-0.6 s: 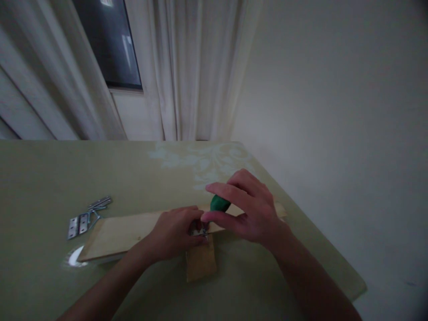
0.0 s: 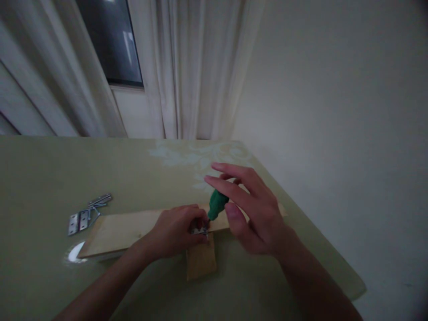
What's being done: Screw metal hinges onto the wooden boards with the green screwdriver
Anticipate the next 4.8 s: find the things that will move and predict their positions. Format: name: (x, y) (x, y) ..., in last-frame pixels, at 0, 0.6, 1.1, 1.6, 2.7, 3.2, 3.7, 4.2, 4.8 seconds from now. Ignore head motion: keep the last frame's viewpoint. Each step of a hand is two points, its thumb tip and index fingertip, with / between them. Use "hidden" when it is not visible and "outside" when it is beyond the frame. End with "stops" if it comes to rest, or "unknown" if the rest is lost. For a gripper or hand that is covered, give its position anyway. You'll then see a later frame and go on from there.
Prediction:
left hand: (203, 235)/(201, 230) (202, 235)/(201, 229) (202, 236)/(200, 229) (202, 235)/(201, 228) (204, 236)/(202, 228) (201, 236)/(203, 227) (192, 235)/(195, 230) unknown
right hand: (223, 204)/(208, 184) (210, 214)/(199, 184) (219, 205)/(200, 174) (218, 207)/(199, 182) (230, 210)/(205, 199) (222, 215)/(209, 199) (223, 212)/(209, 202) (224, 213)/(208, 201) (222, 209)/(207, 192)

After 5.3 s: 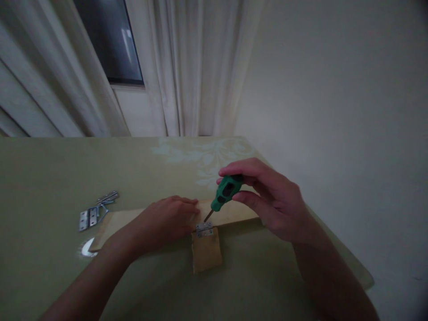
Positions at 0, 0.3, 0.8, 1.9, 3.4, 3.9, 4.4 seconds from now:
green screwdriver: (223, 194) (212, 198) (208, 199) (212, 201) (210, 232) (206, 263) (231, 218)
right hand: (232, 195)/(221, 177) (220, 200)/(209, 182) (207, 210)/(205, 185) (197, 219)/(208, 196) (204, 252)/(208, 233) (206, 282)/(217, 286) (220, 224)/(228, 211)

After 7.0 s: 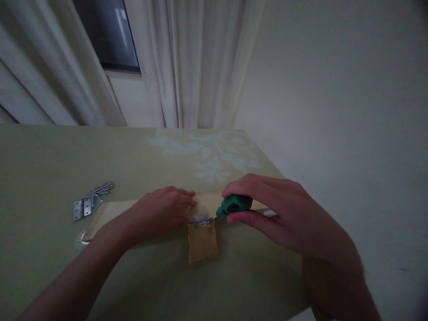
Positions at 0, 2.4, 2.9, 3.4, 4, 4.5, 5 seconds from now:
green screwdriver: (229, 206) (230, 254) (231, 249) (253, 150) (253, 179) (250, 180) (249, 181)
small wooden board with hinge: (203, 242) (203, 242) (203, 242) (203, 242) (196, 202) (206, 243) (203, 223)
right hand: (227, 217)/(224, 201) (244, 259)/(226, 253) (241, 256)/(225, 239) (264, 161)/(278, 161) (257, 185)/(261, 184) (255, 186)/(259, 186) (255, 186)/(258, 187)

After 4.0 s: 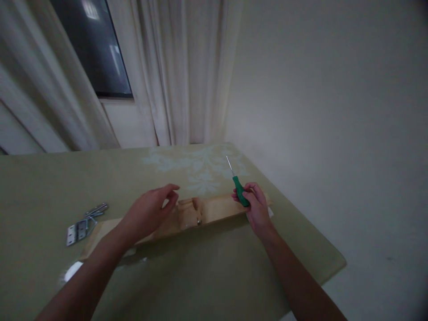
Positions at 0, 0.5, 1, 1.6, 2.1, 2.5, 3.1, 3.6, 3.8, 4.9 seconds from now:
small wooden board with hinge: (187, 213) (196, 248) (194, 231) (191, 214) (199, 223) (195, 220) (189, 217) (194, 245) (195, 243) (196, 235)
left hand: (178, 199)/(181, 196) (183, 202)/(189, 219) (201, 264)/(223, 232) (183, 206)/(192, 195) (196, 209)/(196, 203) (205, 267)/(226, 237) (183, 196)/(184, 189) (200, 221)/(202, 204) (201, 270)/(222, 228) (186, 196)/(192, 197)

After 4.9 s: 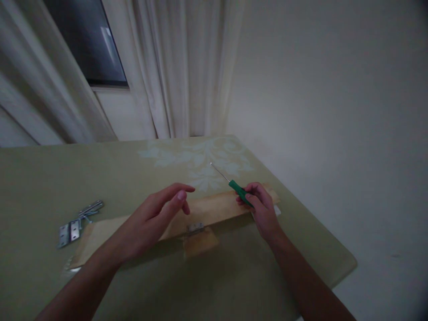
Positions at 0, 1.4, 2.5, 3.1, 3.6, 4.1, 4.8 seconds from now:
green screwdriver: (236, 188) (236, 189) (231, 186) (231, 185) (236, 184) (241, 193) (194, 188)
small wooden board with hinge: (200, 243) (198, 219) (192, 219) (193, 228) (203, 241) (199, 250) (199, 250)
left hand: (188, 196)/(195, 196) (190, 202)/(195, 197) (193, 212)/(195, 211) (193, 227)/(192, 227) (187, 255)/(209, 246) (159, 235)/(178, 216) (171, 248)/(182, 232)
right hand: (243, 193)/(247, 192) (243, 193)/(247, 193) (241, 182)/(237, 180) (240, 182)/(237, 178) (247, 182)/(245, 180) (249, 180)/(252, 173) (176, 191)/(177, 179)

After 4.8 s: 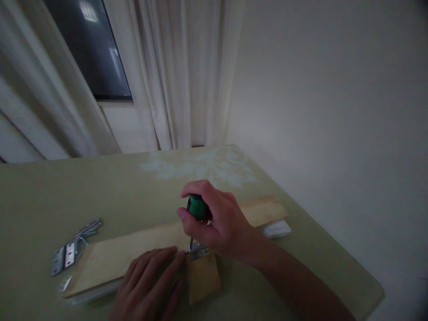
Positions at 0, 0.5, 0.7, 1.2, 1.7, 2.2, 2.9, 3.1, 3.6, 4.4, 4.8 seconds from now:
green screwdriver: (197, 211) (185, 215) (185, 219) (191, 220) (191, 222) (186, 223) (194, 219) (195, 223) (199, 220) (193, 236) (202, 214)
right hand: (178, 215)/(178, 202) (176, 225)/(164, 204) (180, 222)/(160, 207) (185, 221)/(167, 204) (176, 232)/(166, 204) (176, 229)/(164, 206) (180, 220)/(181, 213) (181, 220)/(180, 214) (184, 211)/(185, 205) (183, 216)/(179, 209) (185, 210)/(185, 201)

